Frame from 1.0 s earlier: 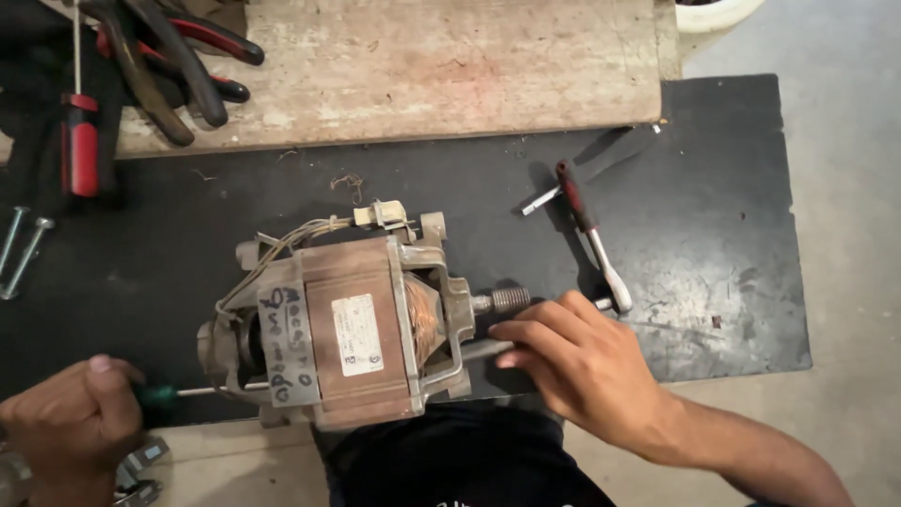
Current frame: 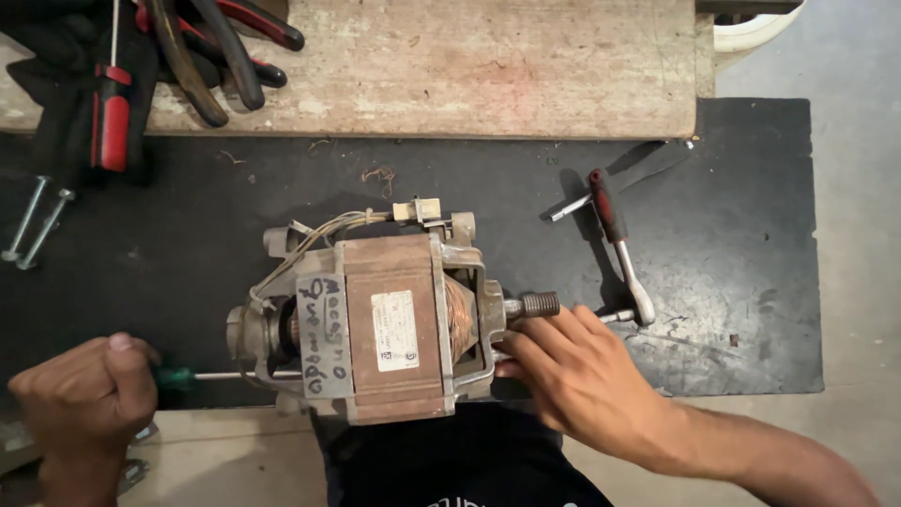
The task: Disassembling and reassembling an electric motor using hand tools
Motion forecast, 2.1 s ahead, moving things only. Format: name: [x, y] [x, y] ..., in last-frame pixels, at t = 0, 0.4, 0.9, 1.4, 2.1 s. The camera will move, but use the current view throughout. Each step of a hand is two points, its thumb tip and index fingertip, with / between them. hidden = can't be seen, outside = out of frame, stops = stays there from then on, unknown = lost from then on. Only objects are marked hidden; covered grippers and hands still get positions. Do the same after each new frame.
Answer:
left hand: [117, 337]/[147, 367] [118, 336]/[149, 368] [120, 337]/[145, 376] [117, 339]/[116, 401] [117, 339]/[112, 398]
right hand: [506, 365]/[506, 345] [505, 366]/[503, 340] [529, 371]/[528, 372] [543, 361]/[536, 380] [608, 373]/[594, 343]

